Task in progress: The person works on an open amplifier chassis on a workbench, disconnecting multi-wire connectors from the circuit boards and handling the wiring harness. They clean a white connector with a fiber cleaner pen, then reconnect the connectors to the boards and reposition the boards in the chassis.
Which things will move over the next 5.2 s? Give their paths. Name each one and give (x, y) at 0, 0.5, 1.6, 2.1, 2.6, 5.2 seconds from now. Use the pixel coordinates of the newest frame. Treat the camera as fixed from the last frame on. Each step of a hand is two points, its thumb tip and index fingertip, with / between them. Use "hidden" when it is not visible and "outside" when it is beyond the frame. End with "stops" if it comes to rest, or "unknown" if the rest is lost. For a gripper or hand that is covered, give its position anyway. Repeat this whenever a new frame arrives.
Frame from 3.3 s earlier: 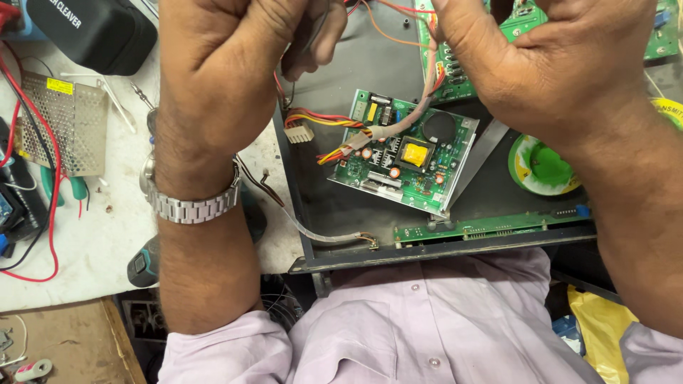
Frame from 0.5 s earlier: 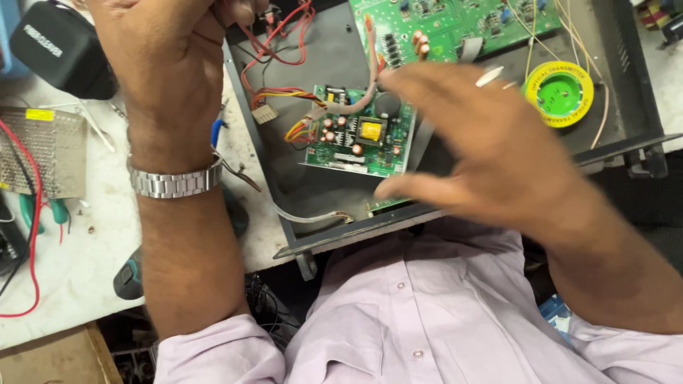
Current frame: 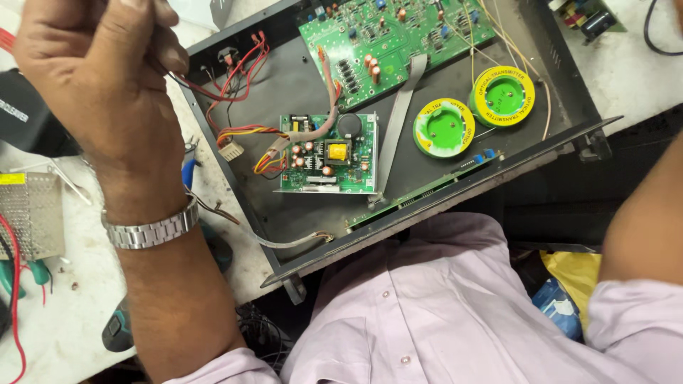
white connector with red and brown wires: hidden outside (226, 4) (236, 6) hidden hidden
small green circuit board with transformer and capacitors: (586, 17) outside outside (266, 12) (300, 27) hidden
left hand: outside/(144, 2) outside (219, 49)/outside (230, 43)/outside (205, 27)/(199, 5) outside

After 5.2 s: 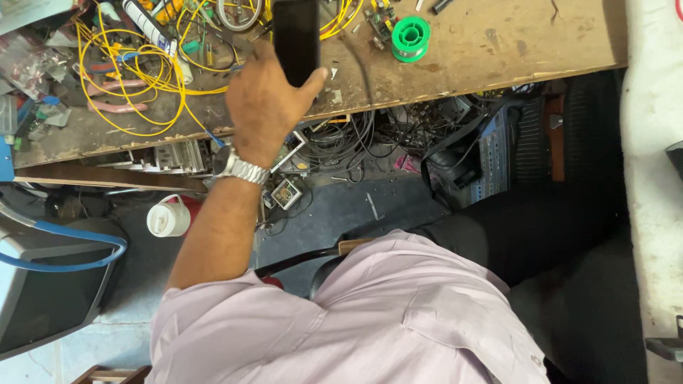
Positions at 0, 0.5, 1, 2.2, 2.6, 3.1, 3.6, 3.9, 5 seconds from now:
black smartphone: (296, 38) (327, 41) hidden hidden hidden hidden hidden hidden hidden
left hand: (334, 60)/(275, 39) (344, 10)/outside outside outside outside outside outside outside outside

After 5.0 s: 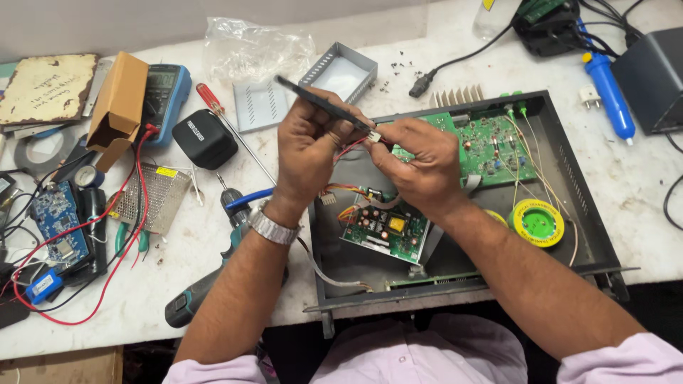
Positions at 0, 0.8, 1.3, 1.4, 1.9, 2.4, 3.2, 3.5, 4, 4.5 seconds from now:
white connector with red and brown wires: (374, 137) (357, 133) (361, 125) (359, 123) (362, 134) (369, 129) (381, 123) (375, 126) (377, 130) (376, 138)
black pen-like tweezers: (323, 103) (285, 91) (309, 99) (312, 111) (330, 104) (329, 108) (326, 116) (313, 109) stops
left hand: (347, 122)/(342, 107) (289, 92)/(295, 84) (317, 130)/(310, 75) (318, 132)/(338, 107) (361, 137)/(366, 121) (339, 117)/(343, 101) (336, 118)/(325, 76) (332, 118)/(327, 93) (334, 117)/(334, 108) (330, 119)/(330, 109)
right hand: (373, 146)/(372, 131) (382, 142)/(373, 142) (386, 135)/(375, 133) (384, 135)/(376, 131) (386, 127)/(393, 122) (397, 126)/(405, 126) (387, 124)/(387, 124) (381, 130)/(381, 125) (376, 144)/(380, 128) (380, 146)/(379, 136)

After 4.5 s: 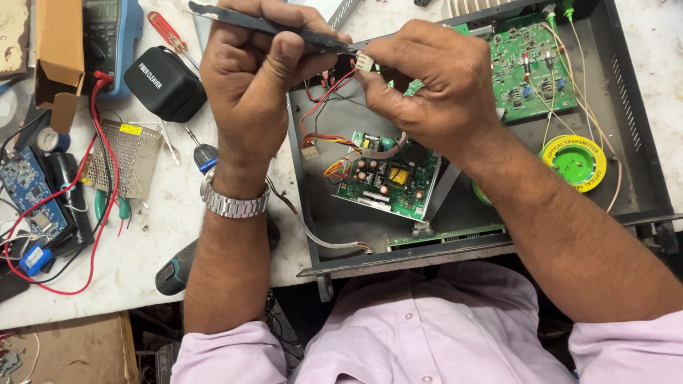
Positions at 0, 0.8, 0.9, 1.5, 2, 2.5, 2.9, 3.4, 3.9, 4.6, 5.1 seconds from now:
white connector with red and brown wires: (364, 62) (359, 84) (363, 82) (354, 88) (358, 85) (358, 88) (359, 67) (355, 74) (354, 68) (352, 66) (368, 61)
black pen-like tweezers: (272, 28) (292, 41) (295, 38) (283, 41) (281, 36) (284, 37) (230, 24) (315, 63) (294, 53) (284, 61) (247, 32)
left hand: (294, 36)/(294, 21) (305, 47)/(306, 33) (307, 43)/(309, 35) (318, 56)/(312, 42) (298, 51)/(297, 37) (302, 48)/(300, 34) (270, 30)/(280, 27) (359, 82)/(348, 59) (353, 74)/(348, 56) (352, 77)/(343, 59) (244, 29)/(272, 12)
right hand: (370, 72)/(368, 58) (363, 95)/(364, 84) (365, 93)/(365, 86) (359, 94)/(359, 85) (362, 95)/(362, 83) (359, 99)/(361, 86) (358, 81)/(359, 70) (366, 69)/(374, 77) (368, 73)/(371, 82) (359, 85)/(362, 57) (369, 76)/(376, 55)

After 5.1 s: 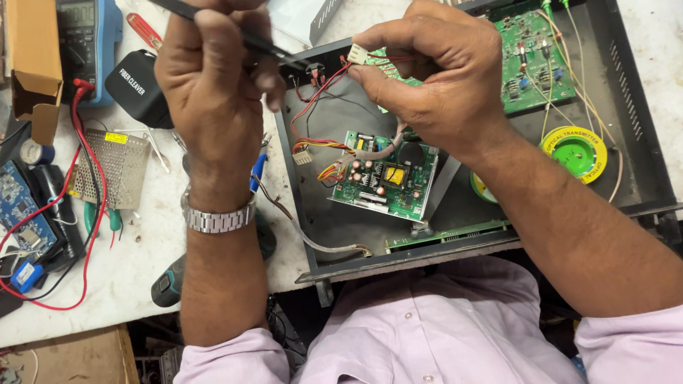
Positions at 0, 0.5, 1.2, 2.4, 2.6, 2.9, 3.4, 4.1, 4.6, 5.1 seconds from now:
white connector with red and brown wires: (357, 54) (343, 69) (345, 73) (354, 65) (357, 65) (358, 68) (350, 50) (348, 62) (342, 58) hidden
small green circuit board with transformer and capacitors: (416, 64) (416, 64) (416, 64) (416, 64) (416, 64) (416, 64) (416, 64) (416, 64) (416, 64) (394, 88)
black pen-like tweezers: (226, 29) (291, 43) (281, 51) (254, 59) (258, 62) (262, 48) (279, 53) (301, 60) (277, 66) hidden
left hand: (222, 25)/(252, 6) (313, 51)/(308, 42) (333, 62)/(320, 62) (305, 64)/(273, 43) (310, 63)/(287, 50) (299, 60)/(272, 33) (288, 41)/(289, 27) (340, 59)/(332, 57) (340, 67)/(334, 48) (244, 47)/(248, 80)
right hand: (360, 70)/(366, 48) (348, 83)/(346, 52) (349, 94)/(352, 56) (357, 77)/(353, 53) (355, 78)/(353, 52) (359, 81)/(355, 54) (362, 64)/(356, 46) (355, 59)/(365, 60) (366, 66)/(366, 64) (395, 131)/(404, 69)

